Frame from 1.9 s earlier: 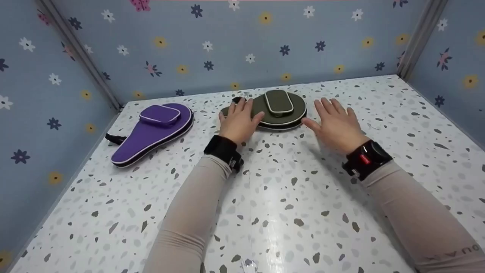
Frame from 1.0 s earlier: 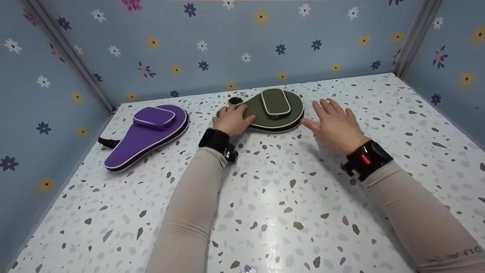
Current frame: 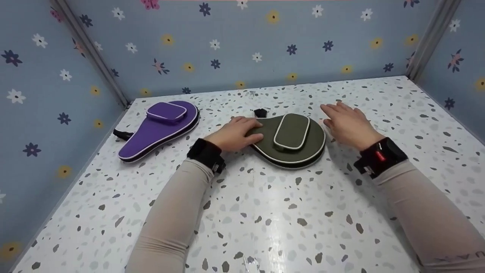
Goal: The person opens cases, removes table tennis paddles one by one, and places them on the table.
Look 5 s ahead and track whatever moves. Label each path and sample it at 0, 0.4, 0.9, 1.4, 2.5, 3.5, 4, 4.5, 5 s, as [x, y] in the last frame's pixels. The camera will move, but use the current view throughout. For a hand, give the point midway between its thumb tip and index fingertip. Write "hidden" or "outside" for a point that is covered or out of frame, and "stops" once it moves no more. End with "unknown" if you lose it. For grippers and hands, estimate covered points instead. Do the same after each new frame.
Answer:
olive green paddle case: [283, 140] [283, 149] [286, 155] [285, 155] [286, 154] [286, 154] [291, 152] [296, 150] [296, 149]
left hand: [257, 127] [259, 134] [260, 138] [261, 138] [264, 141] [264, 140] [268, 146] [276, 150] [276, 150]
right hand: [317, 111] [312, 121] [309, 130] [311, 133] [321, 139] [335, 155] [336, 143] [331, 136] [342, 142]

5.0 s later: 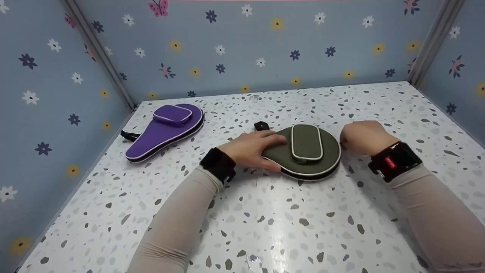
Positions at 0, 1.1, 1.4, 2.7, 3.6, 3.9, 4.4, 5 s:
olive green paddle case: [299, 152] [294, 144] [294, 140] [294, 140] [302, 140] stops
left hand: [279, 152] [278, 144] [279, 142] [278, 142] [295, 168] [301, 169] stops
right hand: [343, 145] [338, 146] [334, 138] [324, 160] [338, 127] [335, 127] [334, 132] [334, 138]

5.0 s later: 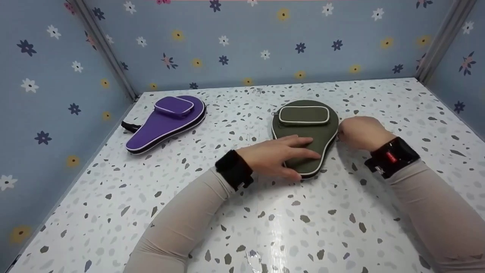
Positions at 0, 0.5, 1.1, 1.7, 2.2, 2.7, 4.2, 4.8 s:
olive green paddle case: [305, 135] [304, 135] [305, 135] [305, 135] [305, 135] [304, 135] [296, 125] [295, 126]
left hand: [304, 165] [304, 164] [303, 162] [303, 162] [302, 163] [300, 162] [280, 144] [279, 145]
right hand: [338, 134] [332, 140] [326, 151] [326, 159] [322, 174] [311, 180] [325, 154] [310, 160]

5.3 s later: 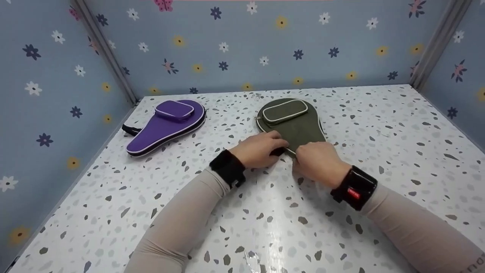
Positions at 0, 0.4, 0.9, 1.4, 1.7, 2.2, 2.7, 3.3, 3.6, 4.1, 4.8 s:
olive green paddle case: [294, 130] [292, 130] [291, 131] [283, 131] [283, 131] [283, 127] [286, 133] [284, 131] [277, 134] [267, 136] [266, 136]
left hand: [278, 149] [274, 151] [273, 148] [281, 139] [293, 132] [293, 136] [284, 140] [271, 121] [255, 112] [233, 117] [229, 121]
right hand: [298, 160] [312, 145] [322, 150] [301, 159] [319, 143] [322, 137] [319, 138] [312, 136] [301, 138] [289, 146] [296, 149]

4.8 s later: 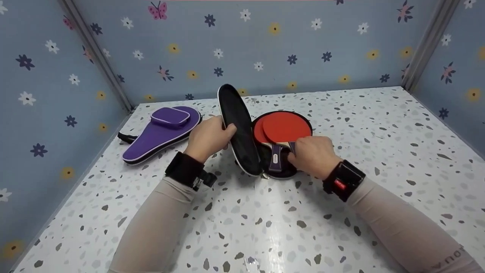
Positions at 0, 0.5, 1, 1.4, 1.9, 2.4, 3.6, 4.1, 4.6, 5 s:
red table tennis paddle: [287, 133] [290, 134] [293, 128] [296, 125] [324, 105] [365, 99] hidden [386, 106] stops
right hand: [293, 153] [300, 154] [307, 141] [309, 136] [335, 123] [373, 114] unknown

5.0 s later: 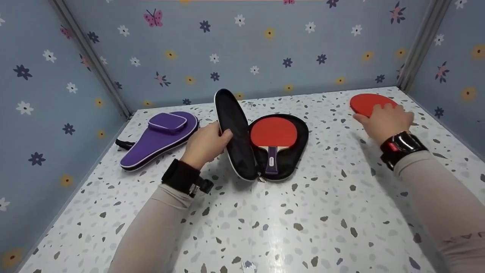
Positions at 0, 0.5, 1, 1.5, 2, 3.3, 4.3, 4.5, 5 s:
red table tennis paddle: [274, 137] [274, 137] [274, 137] [274, 137] [273, 137] [277, 134] [283, 129] [286, 124] [309, 110]
right hand: [360, 112] [303, 124] [270, 146] [266, 159] [273, 160] [286, 153] [297, 138] [301, 136] [320, 124]

